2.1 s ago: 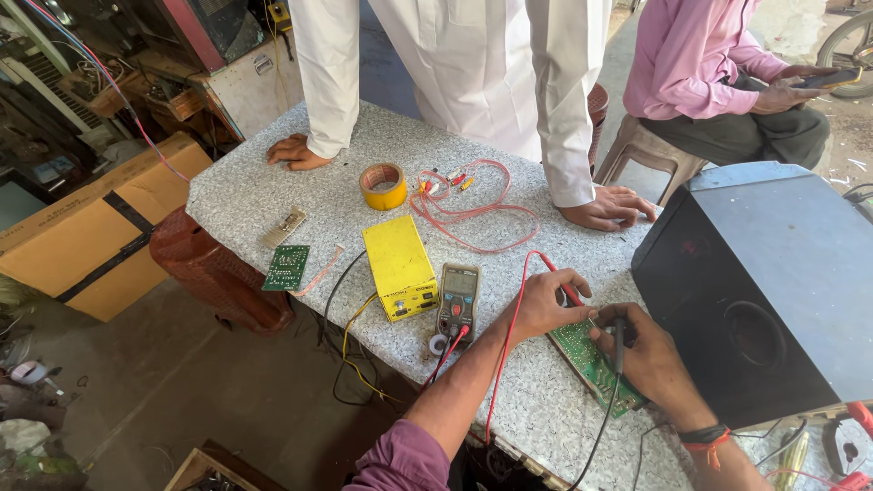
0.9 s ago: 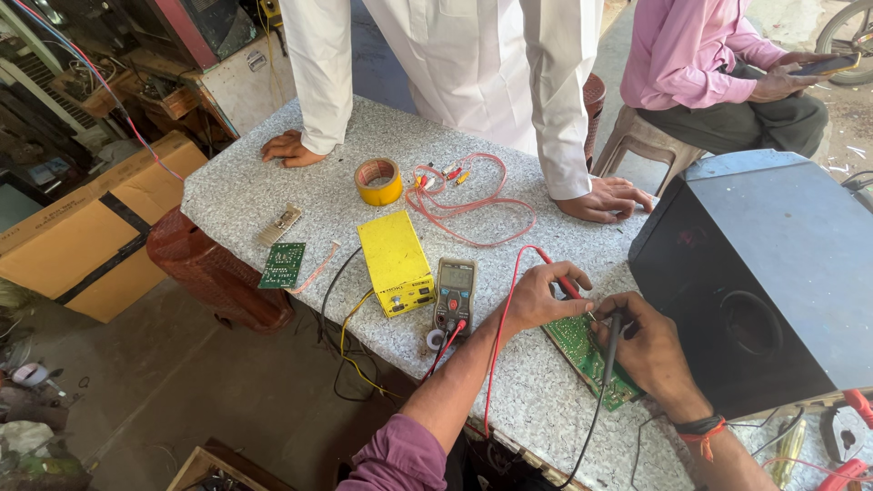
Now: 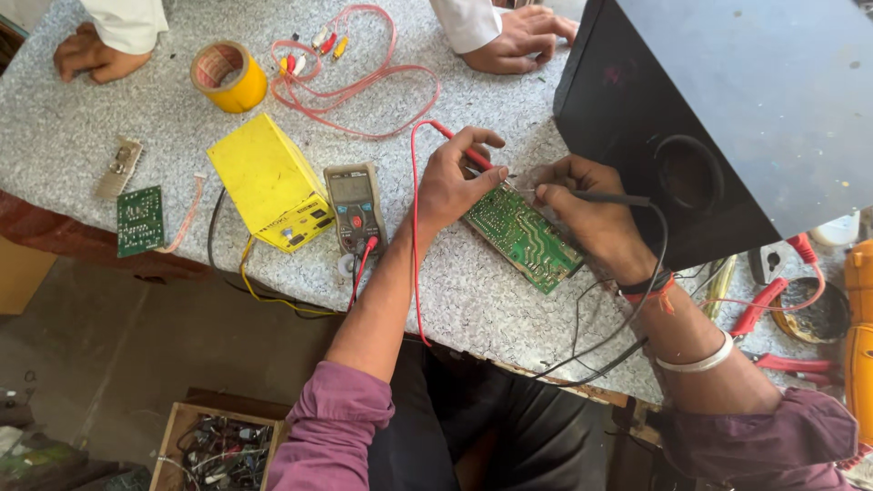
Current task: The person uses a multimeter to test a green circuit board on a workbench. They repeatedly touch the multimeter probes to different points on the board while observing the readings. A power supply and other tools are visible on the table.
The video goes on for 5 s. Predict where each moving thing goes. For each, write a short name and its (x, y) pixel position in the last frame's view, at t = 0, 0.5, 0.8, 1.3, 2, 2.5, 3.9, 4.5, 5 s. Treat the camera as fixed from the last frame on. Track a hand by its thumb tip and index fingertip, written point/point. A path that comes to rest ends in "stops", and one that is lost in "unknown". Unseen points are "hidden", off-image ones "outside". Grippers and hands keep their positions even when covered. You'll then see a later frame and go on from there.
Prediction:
red multimeter probe: (468, 151) (470, 143) (463, 140) (439, 142) (449, 134) (457, 135) (449, 132) stops
black multimeter probe: (604, 198) (604, 193) (606, 195) (580, 207) (544, 208) (570, 198) (563, 196) stops
left hand: (507, 173)/(501, 145) (506, 172)/(503, 140) (494, 167)/(495, 135) (468, 166)/(472, 139) (480, 159)/(485, 133) (489, 161)/(493, 133) (483, 156)/(485, 133) stops
right hand: (543, 190)/(537, 184) (546, 184)/(541, 182) (546, 185)/(543, 185) (527, 172)/(528, 159) (497, 207)/(493, 193) (522, 201)/(510, 192) (513, 197)/(505, 191) (511, 197)/(502, 191) (508, 193)/(498, 188)

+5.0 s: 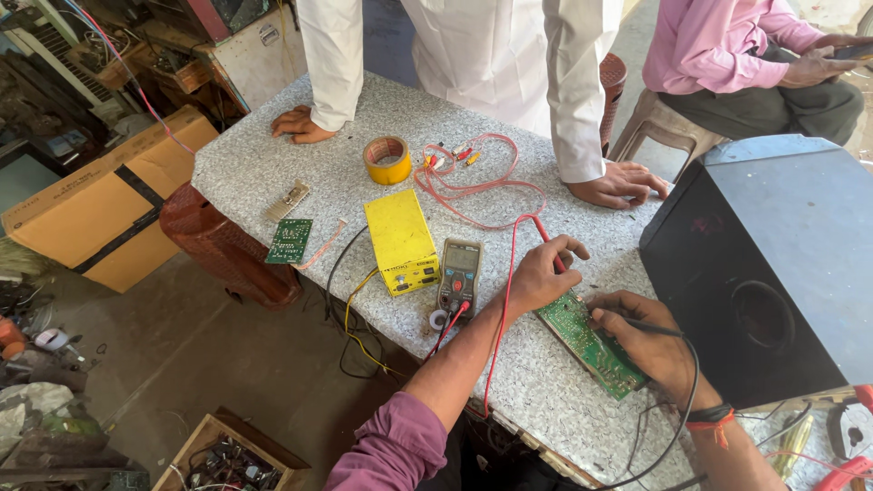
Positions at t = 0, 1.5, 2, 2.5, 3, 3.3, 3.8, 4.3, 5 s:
black multimeter probe: (649, 327) (643, 341) (650, 341) (689, 336) (686, 335) (684, 332) (673, 315) (657, 306) (659, 306)
left hand: (577, 277)/(582, 258) (575, 284)/(583, 270) (576, 287)/(586, 272) (577, 289)/(590, 274) (581, 291)/(592, 278) (581, 291)/(591, 277) (579, 279)/(590, 265) stops
right hand: (599, 314)/(589, 307) (596, 329)/(589, 318) (605, 329)/(594, 320) (628, 318)/(614, 314) (623, 316)/(609, 314) (624, 315)/(610, 314) (621, 304)/(605, 304) (615, 296)/(599, 297) (614, 295)/(598, 296)

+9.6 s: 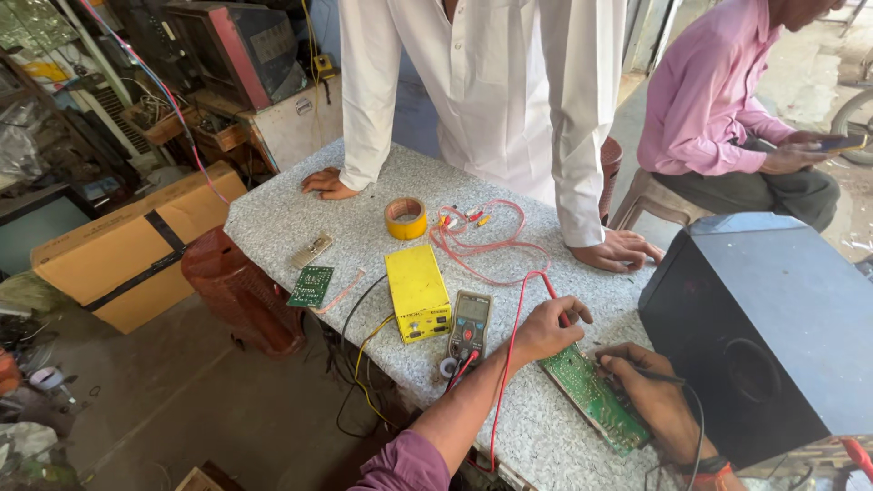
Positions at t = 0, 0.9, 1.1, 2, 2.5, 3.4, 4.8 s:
black multimeter probe: (655, 375) (650, 375) (655, 377) (656, 376) (657, 380) (661, 395) (656, 384)
right hand: (608, 360)/(594, 359) (605, 362)/(594, 360) (607, 364)/(595, 361) (607, 360)/(595, 359) (613, 364)/(598, 363) (607, 390)/(652, 351) (625, 347)/(617, 325)

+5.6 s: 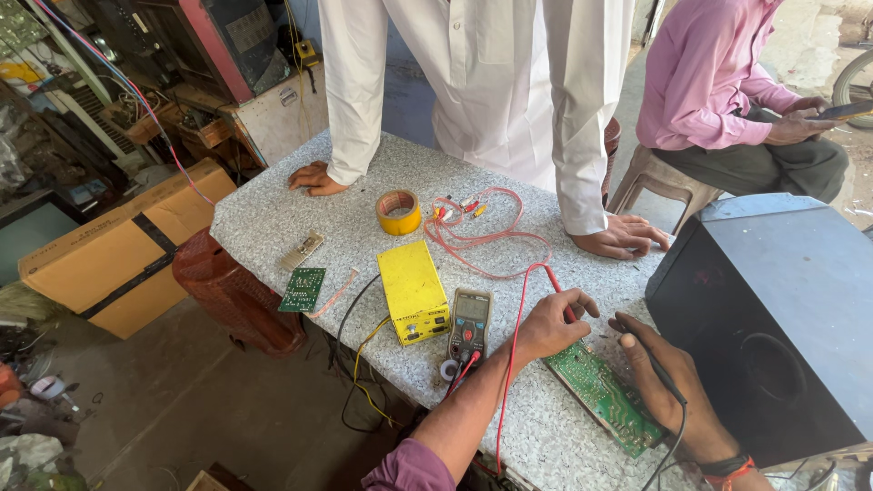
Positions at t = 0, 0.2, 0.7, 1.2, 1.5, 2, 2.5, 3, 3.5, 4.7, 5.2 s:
black multimeter probe: (660, 371) (659, 370) (657, 371) (655, 371) (655, 371) (653, 371) (653, 370) (652, 371) (652, 371) (630, 364) (632, 367)
right hand: (628, 338)/(619, 316) (626, 339)/(618, 317) (625, 340)/(616, 321) (620, 343)/(610, 327) (619, 343)/(612, 327) (616, 342)/(610, 329) (616, 342)/(611, 328) (617, 343)/(610, 326) (615, 343)/(610, 329) (601, 346)/(599, 328) (605, 350)/(601, 330)

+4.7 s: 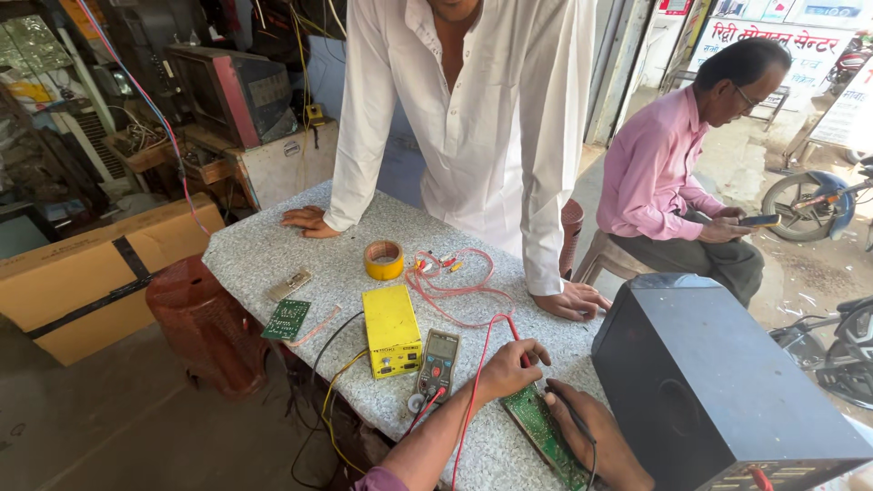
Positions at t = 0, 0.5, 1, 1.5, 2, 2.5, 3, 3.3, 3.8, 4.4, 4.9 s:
red multimeter probe: (520, 345) (521, 349) (518, 352) (514, 357) (504, 360) (499, 358) (505, 361) (507, 362) (511, 360) stops
black multimeter probe: (577, 419) (578, 420) (577, 422) (574, 428) (568, 435) (560, 438) (565, 438) (567, 439) (571, 436) stops
left hand: (538, 373)/(544, 365) (539, 378)/(544, 369) (537, 379)/(544, 370) (530, 386)/(538, 377) (518, 389)/(529, 380) (513, 388)/(523, 379) (518, 387)/(529, 379) (521, 388)/(531, 380) (526, 389)/(536, 380) (533, 388)/(541, 379) (535, 388)/(541, 379)
right hand: (552, 399)/(552, 385) (555, 402)/(553, 385) (554, 404)/(554, 385) (551, 413)/(552, 393) stops

